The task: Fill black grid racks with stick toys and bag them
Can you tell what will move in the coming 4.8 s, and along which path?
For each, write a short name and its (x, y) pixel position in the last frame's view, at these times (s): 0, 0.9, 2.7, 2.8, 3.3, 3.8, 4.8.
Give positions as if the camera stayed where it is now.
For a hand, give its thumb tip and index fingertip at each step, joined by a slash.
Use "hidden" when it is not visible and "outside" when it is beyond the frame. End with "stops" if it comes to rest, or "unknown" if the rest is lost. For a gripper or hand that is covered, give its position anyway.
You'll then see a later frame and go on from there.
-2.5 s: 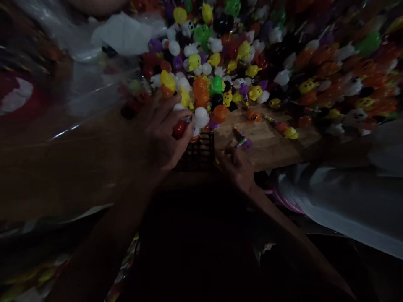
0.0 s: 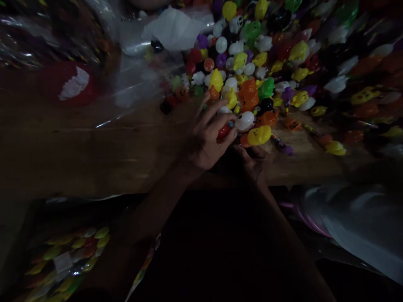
red-headed stick toy: (224, 133) hidden (232, 131) (232, 131) (232, 131) hidden hidden
yellow stick toy with orange collar: (259, 135) (243, 136) (247, 133) stops
yellow stick toy with orange collar: (335, 148) (335, 148) (256, 139) (257, 145) (242, 143) stops
left hand: (232, 127)/(236, 121) (253, 133)/(260, 120) (241, 139)/(249, 117) (231, 156)/(244, 142) (246, 121)/(252, 115) (255, 136)/(269, 121) (252, 131)/(264, 118)
right hand: (237, 144)/(238, 148) (286, 148)/(280, 142) (260, 160)/(256, 154) (275, 167)/(268, 157) (260, 133)/(261, 143) (259, 140)/(248, 133) (351, 127)/(344, 132)

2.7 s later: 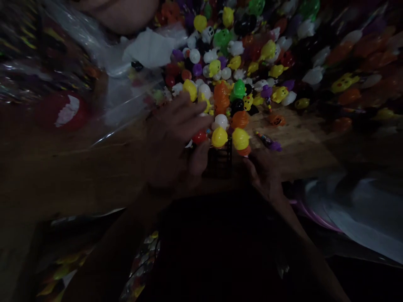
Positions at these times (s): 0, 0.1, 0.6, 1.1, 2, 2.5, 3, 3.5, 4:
yellow stick toy with orange collar: (241, 139) (241, 145) (225, 146) (226, 147) (227, 148) (227, 148) (227, 148) hidden hidden
yellow stick toy with black collar: hidden hidden hidden hidden hidden (304, 107) (287, 122) (268, 139) (252, 140)
left hand: (207, 144)/(215, 121) (202, 162)/(212, 146) (210, 126)/(218, 120) (230, 138)/(240, 123) (229, 133)/(236, 119) unknown
right hand: (245, 160)/(240, 154) (259, 165)/(251, 156) (237, 134)/(241, 143) (237, 141)/(227, 136) (335, 116)/(330, 121) (300, 126)/(296, 132) unknown

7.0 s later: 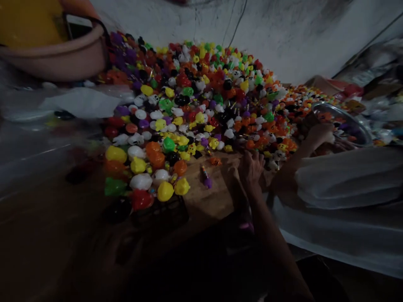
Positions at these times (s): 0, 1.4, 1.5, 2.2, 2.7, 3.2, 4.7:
black grid rack: (161, 213) (174, 199) (173, 200) (167, 205) (165, 196) (166, 194) (177, 198)
green stick toy with red collar: hidden (208, 175) (206, 177) (202, 192) (180, 203) (168, 197) (146, 207)
right hand: (243, 159)/(240, 153) (222, 192)/(218, 186) (222, 193)/(218, 189) (196, 211)/(198, 205) (171, 208)/(180, 209) (158, 205)/(162, 204) (212, 151)/(212, 153)

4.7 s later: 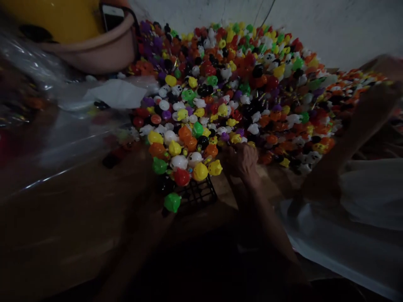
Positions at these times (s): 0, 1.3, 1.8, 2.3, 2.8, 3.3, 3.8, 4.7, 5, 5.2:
black grid rack: (194, 193) (192, 192) hidden hidden (190, 191) (181, 194) (186, 188) (189, 193) stops
yellow stick toy with purple collar: (236, 138) (209, 184) (209, 185) (204, 187) (191, 193) hidden hidden hidden hidden (175, 197)
right hand: (233, 148)/(233, 149) (217, 189)/(215, 182) (221, 195)/(221, 193) (191, 200)/(189, 196) (206, 207)/(200, 200) (173, 194)/(177, 188) (168, 194)/(166, 188) (267, 159)/(263, 151) (272, 156)/(266, 155) (259, 163)/(258, 160)

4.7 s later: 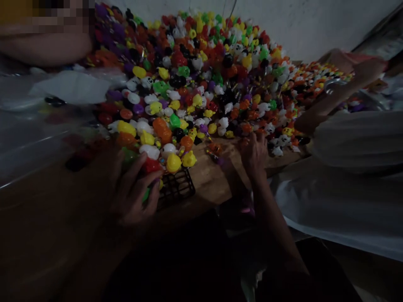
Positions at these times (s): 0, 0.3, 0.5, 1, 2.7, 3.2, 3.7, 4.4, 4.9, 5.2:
yellow stick toy with purple collar: hidden hidden (159, 181) (159, 181) hidden (169, 184) (128, 238) (159, 216) (179, 216) (201, 215)
yellow stick toy with black collar: hidden hidden (220, 153) (192, 173) hidden (197, 180) (178, 181) (151, 183) stops
left hand: (158, 185)/(165, 169) (154, 185)/(163, 170) (145, 181)/(156, 168) (149, 185)/(154, 165) (146, 196)/(110, 177) (155, 180)/(155, 181) (33, 236)/(62, 221) (96, 213)/(103, 212) (140, 214)/(147, 208) (161, 216)/(167, 213)
right hand: (244, 143)/(240, 136) (248, 140)/(243, 140) (233, 146)/(234, 144) (209, 184)/(207, 175) unknown

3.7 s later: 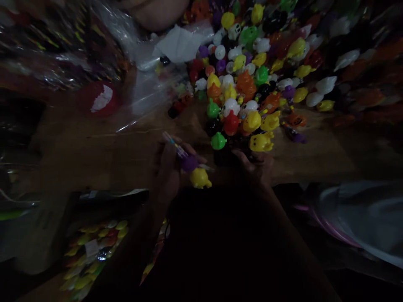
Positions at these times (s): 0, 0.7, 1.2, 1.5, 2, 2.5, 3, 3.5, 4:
yellow stick toy with purple collar: (200, 178) (203, 167) (241, 182) (273, 187) (259, 180) (238, 155) (227, 162) (222, 156) (216, 151)
yellow stick toy with black collar: (261, 143) (231, 139) stops
left hand: (176, 144)/(179, 145) (194, 148)/(193, 151) (212, 164)/(219, 162) (233, 171)/(235, 171) (230, 178)/(232, 185) (218, 164)/(217, 156) (218, 161)/(217, 159) (216, 164)/(217, 161) (213, 172)/(210, 172)
right hand: (234, 150)/(235, 156) (226, 147)/(228, 154) (232, 183)/(228, 176) (235, 180)/(234, 174) (227, 183)/(229, 180) (225, 164)/(227, 166) (221, 162)/(227, 167) (222, 168)/(219, 165) (317, 109)/(308, 112)

